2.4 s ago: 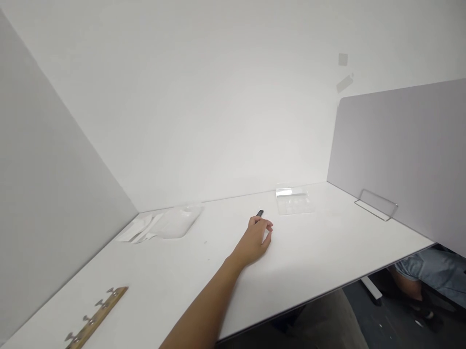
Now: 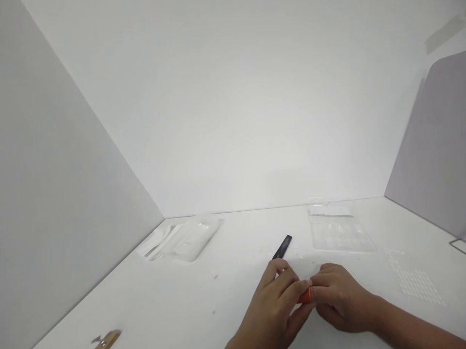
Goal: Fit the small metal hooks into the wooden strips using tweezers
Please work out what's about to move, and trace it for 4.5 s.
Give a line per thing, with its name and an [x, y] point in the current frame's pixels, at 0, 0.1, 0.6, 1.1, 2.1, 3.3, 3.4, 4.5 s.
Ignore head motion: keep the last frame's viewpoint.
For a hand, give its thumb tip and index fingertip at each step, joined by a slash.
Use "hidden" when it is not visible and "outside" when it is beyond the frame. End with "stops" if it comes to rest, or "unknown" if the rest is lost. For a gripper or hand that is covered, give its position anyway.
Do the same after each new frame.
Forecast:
left hand: [311, 296]/[313, 288] [310, 296]/[312, 288] [304, 291]/[313, 283] [303, 291]/[314, 285] [312, 290]/[309, 290] [280, 275]/[296, 260] [283, 276]/[294, 261] unknown
right hand: [318, 296]/[305, 304] [318, 297]/[304, 303] [323, 288]/[297, 291] [324, 289]/[298, 294] [321, 283]/[303, 293] [313, 281]/[322, 283] [316, 278]/[320, 280] [314, 275]/[322, 275]

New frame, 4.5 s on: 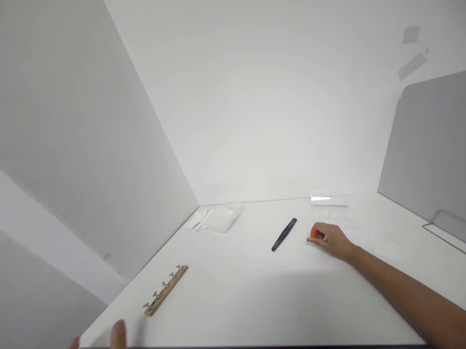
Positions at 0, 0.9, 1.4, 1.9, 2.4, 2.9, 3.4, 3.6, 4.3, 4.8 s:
wooden strip with metal pegs: [166, 290] [166, 290] [213, 268] [258, 246] [300, 226] [311, 245] [314, 252] stops
right hand: [308, 238]/[314, 240] [338, 207]/[340, 210] [346, 202]/[350, 207] [344, 204]/[348, 208] [341, 205]/[344, 210] [325, 218]/[327, 221] [317, 234]/[317, 236] [318, 235]/[318, 238] [316, 235]/[315, 234] [314, 237]/[313, 237]

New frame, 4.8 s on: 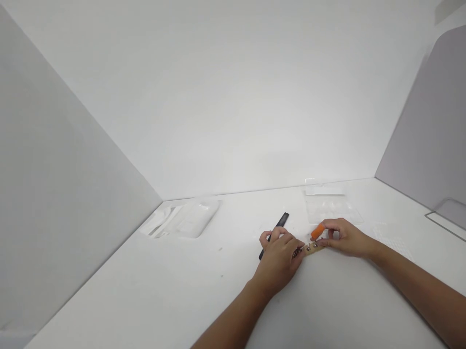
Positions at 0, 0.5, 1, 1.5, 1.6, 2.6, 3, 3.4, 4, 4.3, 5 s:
left hand: [302, 249]/[303, 249] [301, 249]/[303, 249] [302, 250]/[302, 251] [304, 249]/[303, 250] [304, 249]/[303, 251] [299, 249]/[300, 253] [299, 250]/[300, 251] [302, 251]/[297, 248] [294, 252]/[295, 257] [296, 253]/[299, 253] [295, 253]/[298, 252]
right hand: [316, 242]/[313, 240] [316, 243]/[314, 241] [313, 245]/[310, 235] [307, 246]/[308, 240] [307, 246]/[308, 241] [310, 251]/[306, 240] stops

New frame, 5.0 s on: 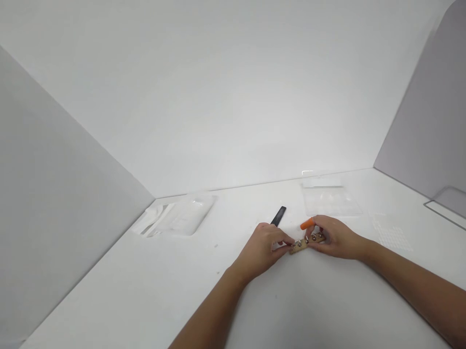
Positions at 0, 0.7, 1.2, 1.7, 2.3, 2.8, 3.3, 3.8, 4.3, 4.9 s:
left hand: [293, 247]/[296, 246] [293, 251]/[294, 246] [294, 251]/[293, 246] [293, 250]/[293, 248] [293, 250]/[292, 250] [297, 256]/[295, 245] [300, 248]/[294, 236] [303, 251]/[298, 241] [319, 275]/[317, 266] [316, 269]/[317, 265]
right hand: [309, 244]/[304, 231] [315, 229]/[317, 223] [329, 200]/[331, 204] [315, 208]/[310, 203] [314, 207]/[308, 207] [315, 205]/[308, 205] [315, 204]/[307, 200] [324, 209]/[321, 204] [344, 247]/[335, 237] [345, 250]/[337, 240]

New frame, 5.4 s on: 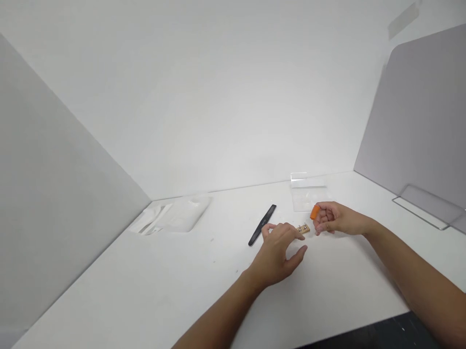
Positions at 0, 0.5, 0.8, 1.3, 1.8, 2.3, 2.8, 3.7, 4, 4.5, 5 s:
black nail file: [262, 225] [262, 225] [262, 225] [262, 225] [262, 223] [268, 210] [265, 203] stops
left hand: [302, 248]/[304, 242] [299, 230]/[299, 235] [298, 228]/[298, 236] [277, 225]/[277, 223] [264, 226]/[262, 230] [265, 217]/[266, 217] [263, 212]/[272, 214] stops
right hand: [315, 231]/[315, 223] [299, 226]/[303, 222] [296, 228]/[302, 235] [303, 223]/[315, 237] [306, 217]/[314, 229] [299, 212]/[305, 225] [271, 203]/[278, 211] stops

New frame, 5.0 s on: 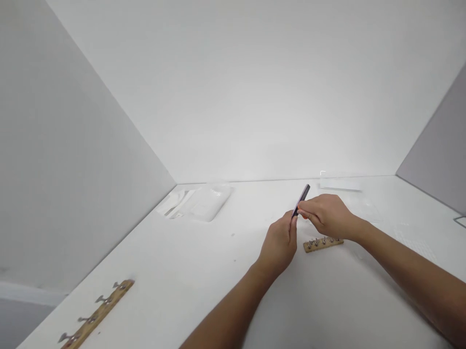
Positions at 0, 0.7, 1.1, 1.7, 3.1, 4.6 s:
black nail file: [299, 206] [295, 202] [298, 201] [295, 203] [277, 216] [277, 216]
left hand: [294, 214]/[301, 218] [294, 214]/[301, 217] [294, 214]/[301, 218] [294, 215]/[301, 218] [310, 218]/[309, 222] [302, 225]/[296, 230]
right hand: [301, 205]/[310, 215] [303, 203]/[310, 213] [302, 205]/[309, 215] [305, 202]/[312, 212] [311, 217]/[322, 236] [310, 245]/[308, 230]

